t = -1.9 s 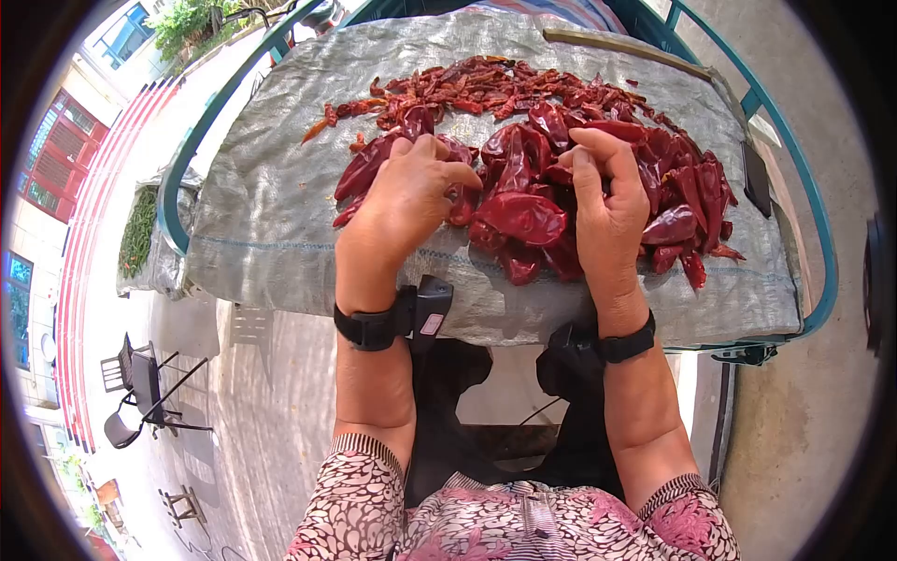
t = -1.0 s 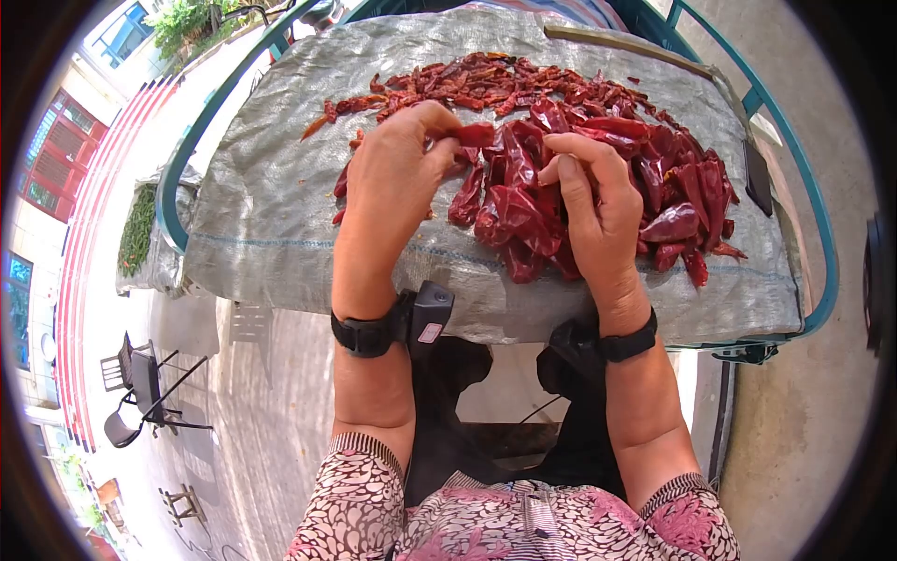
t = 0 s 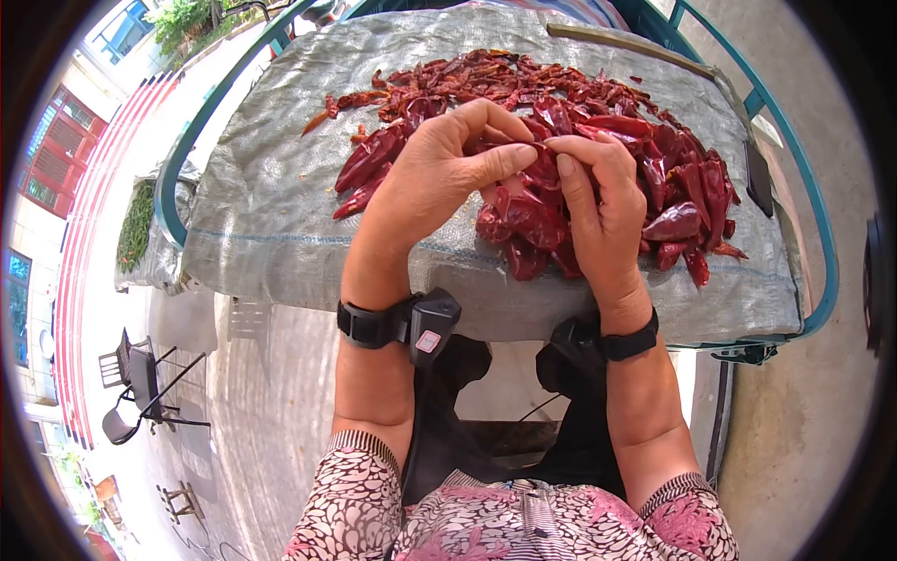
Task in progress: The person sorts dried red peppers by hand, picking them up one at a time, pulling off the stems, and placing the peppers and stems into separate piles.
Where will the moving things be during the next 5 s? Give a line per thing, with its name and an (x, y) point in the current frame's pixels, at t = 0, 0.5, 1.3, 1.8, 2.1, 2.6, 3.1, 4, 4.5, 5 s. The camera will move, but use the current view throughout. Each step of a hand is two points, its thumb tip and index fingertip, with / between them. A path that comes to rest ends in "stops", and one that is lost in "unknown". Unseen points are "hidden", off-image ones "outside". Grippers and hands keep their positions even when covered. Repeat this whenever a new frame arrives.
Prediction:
wrinkled dried red pepper: (505, 149) (453, 133) hidden hidden hidden hidden hidden hidden hidden hidden
dark dried red pepper: hidden hidden (485, 127) (546, 161) (551, 155) hidden hidden hidden hidden hidden
left hand: (535, 151)/(530, 139) (454, 126)/(456, 102) (481, 135)/(481, 121) (540, 147)/(544, 147) (538, 171)/(563, 133) (487, 153)/(489, 118) (459, 132)/(463, 98) (506, 140)/(527, 90) (533, 161)/(501, 139) (538, 117)/(537, 126)
right hand: (559, 156)/(558, 137) (576, 155)/(570, 136) (576, 158)/(565, 139) (548, 165)/(559, 136) (570, 153)/(567, 139) (583, 151)/(577, 139) (582, 154)/(577, 139) (595, 155)/(588, 137) (595, 150)/(587, 135) (533, 173)/(543, 137)

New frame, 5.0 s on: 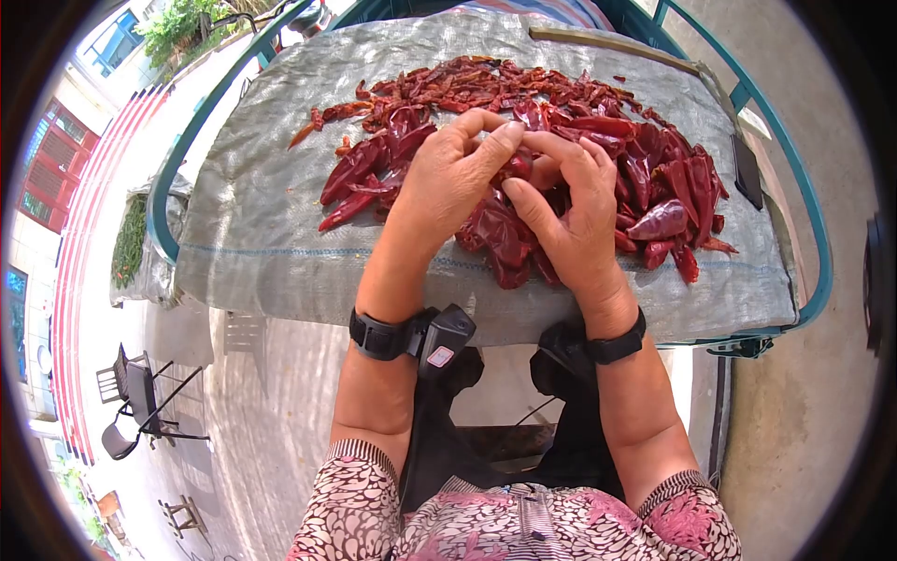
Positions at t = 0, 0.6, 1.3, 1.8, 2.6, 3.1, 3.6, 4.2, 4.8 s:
slender dried red pepper: (514, 164) (386, 127) (386, 127) (386, 127) (386, 127) hidden hidden hidden hidden
dried red pepper: hidden hidden (542, 139) (499, 133) hidden hidden hidden hidden hidden
broad dried red pepper: hidden hidden hidden hidden (507, 164) (413, 133) stops
short dried red pepper: hidden hidden hidden hidden (481, 224) (484, 226) (473, 211) (445, 210) (445, 210)
glossy tapered red pepper: hidden hidden hidden hidden hidden hidden hidden (505, 156) (445, 112)
left hand: (516, 123)/(517, 131) (457, 123)/(432, 107) (508, 166)/(517, 149) (471, 151)/(477, 140) (504, 180)/(509, 160) (485, 198)/(473, 162) (469, 178)/(468, 156) (460, 121)/(469, 121) (431, 110)/(420, 93)
right hand: (513, 179)/(522, 143) (576, 152)/(567, 134) (567, 142)/(574, 126) (558, 152)/(568, 143) (537, 165)/(532, 149) (560, 154)/(552, 138) (549, 158)/(547, 142) (534, 167)/(534, 146) (572, 151)/(565, 133)

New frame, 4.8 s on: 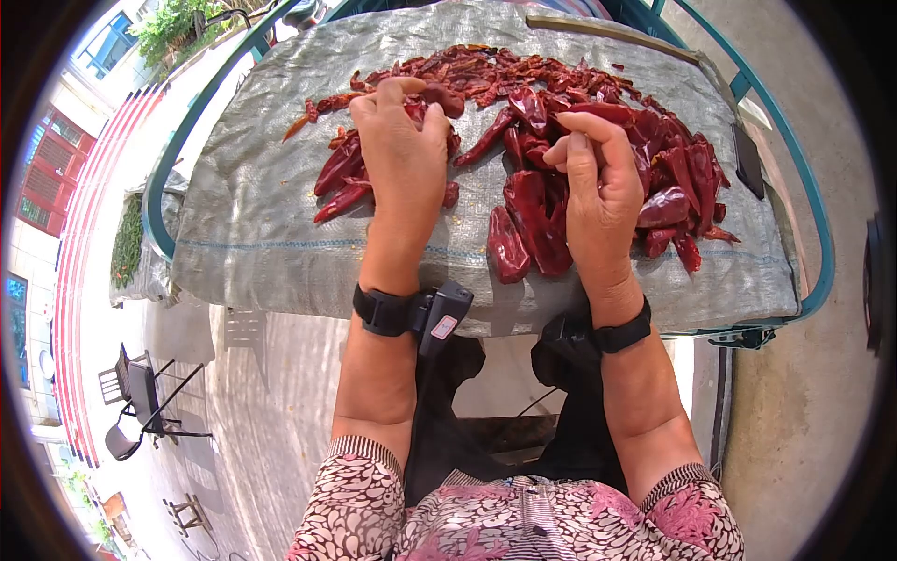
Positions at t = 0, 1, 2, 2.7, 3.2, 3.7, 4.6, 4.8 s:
long dried red pepper: hidden (526, 141) (436, 132) stops
long glossy red pepper: hidden hidden (520, 167) (446, 94) (397, 87) hidden hidden hidden
flat dried red pepper: hidden hidden hidden hidden hidden hidden (564, 171) (495, 149)
left hand: (425, 97)/(414, 81) (507, 166)/(476, 151) (487, 149)/(476, 147) (405, 91)/(394, 96) (412, 126)/(395, 112) (445, 115)/(435, 99) (551, 193)/(559, 153) (473, 168)/(473, 138)
right hand: (570, 136)/(563, 118) (548, 141)/(553, 117) (561, 144)/(551, 129) (521, 163)/(529, 139) (509, 180)/(526, 155) (518, 163)/(543, 151) (596, 136)/(582, 143) (599, 130)/(573, 128)

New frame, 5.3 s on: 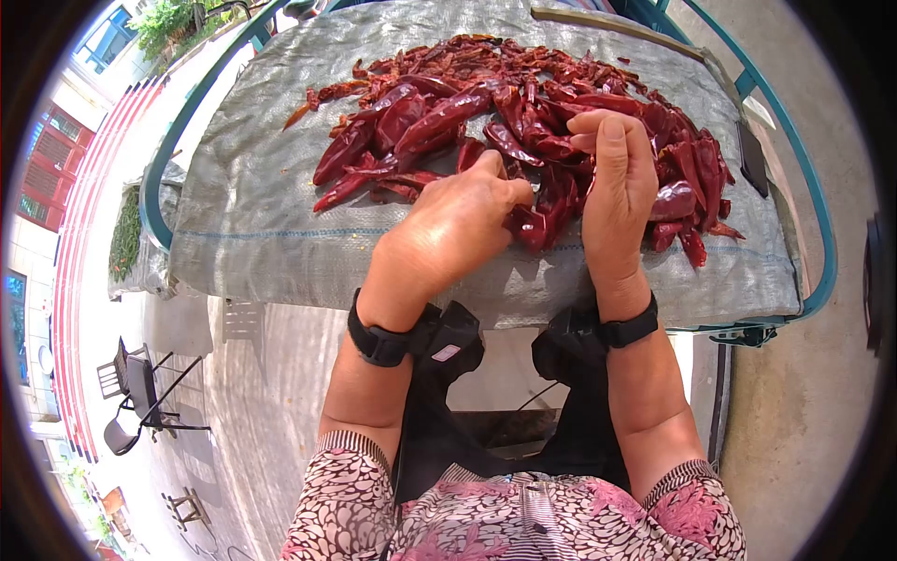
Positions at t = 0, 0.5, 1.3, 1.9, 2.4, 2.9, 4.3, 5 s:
plump dried red pepper: (526, 224) (522, 141) hidden hidden hidden hidden hidden hidden
dark dried red pepper: hidden hidden (495, 144) (503, 145) (526, 158) (494, 142) hidden hidden
left hand: (495, 226)/(519, 193) (512, 158)/(515, 124) (480, 156)/(474, 134) (490, 159)/(487, 136) (538, 182)/(538, 153) (480, 140)/(466, 107) (499, 121)/(475, 116) (466, 139)/(469, 104)
right hand: (612, 120)/(582, 120) (538, 139)/(545, 130) (515, 199)/(520, 176) (524, 194)/(532, 173) (524, 158)/(544, 157) (526, 174)/(528, 149) (506, 157)/(511, 152) (547, 129)/(544, 107)

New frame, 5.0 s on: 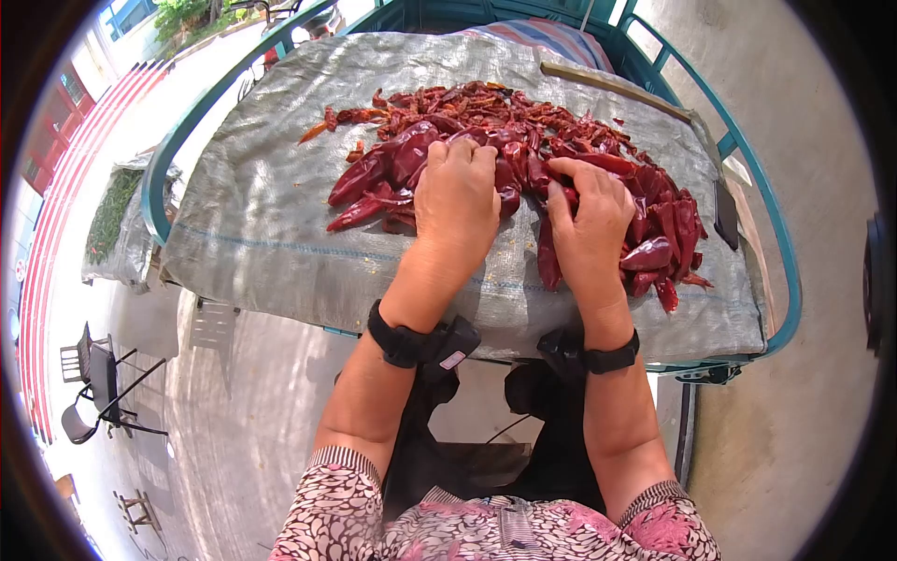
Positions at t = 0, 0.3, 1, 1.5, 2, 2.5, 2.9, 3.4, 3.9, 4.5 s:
wide dried red pepper: hidden (502, 176) (526, 146) (532, 159) hidden hidden hidden hidden hidden hidden
dark dried red pepper: hidden hidden hidden hidden hidden (525, 117) (538, 168) hidden hidden hidden
left hand: (483, 184)/(490, 153) (485, 178)/(484, 162) (528, 166)/(517, 137) (508, 178)/(504, 146) (500, 187)/(494, 179) (501, 173)/(483, 151) (534, 189)/(531, 161) (507, 165)/(502, 138) (521, 182)/(527, 165) (507, 137)/(481, 98)
right hand: (555, 185)/(556, 165) (509, 176)/(518, 173) (544, 158)/(543, 160) (569, 149)/(568, 141) (512, 143)/(497, 120) (529, 124)/(539, 113) (554, 146)/(564, 151) (576, 184)/(575, 175) (556, 185)/(563, 170) (553, 187)/(554, 174)

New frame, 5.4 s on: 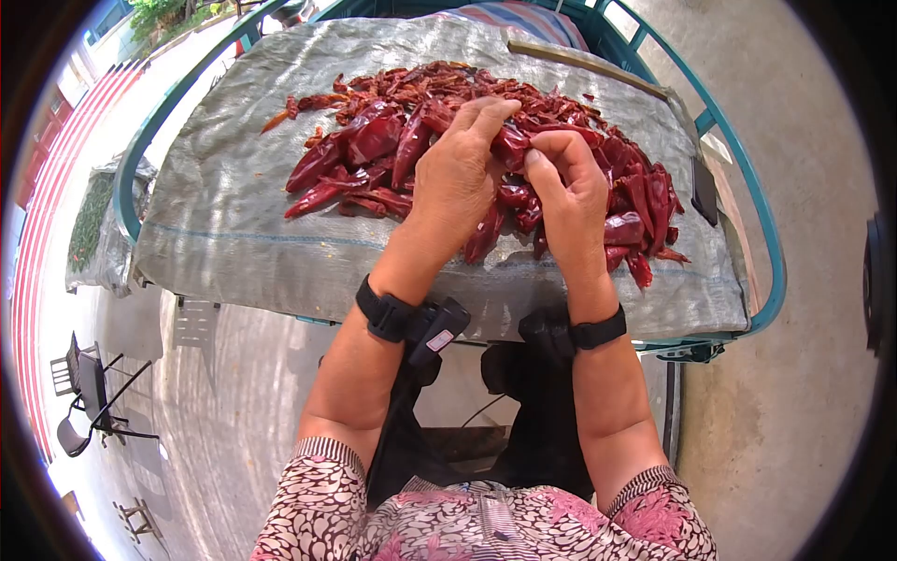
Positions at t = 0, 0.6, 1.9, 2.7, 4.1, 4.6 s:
shiny dried red pepper: (510, 146) (480, 101) hidden hidden hidden hidden
narrow dried red pepper: hidden hidden hidden hidden (509, 93) (487, 129)
left hand: (491, 151)/(519, 102) (473, 133)/(460, 76) (453, 151)/(470, 91) (496, 117)/(483, 102) (473, 132)/(472, 109) (476, 135)/(470, 98)
right hand: (531, 152)/(533, 143) (545, 168)/(548, 156) (504, 156)/(508, 153) (538, 150)/(541, 136) (583, 143)/(586, 130) (551, 173)/(558, 162)

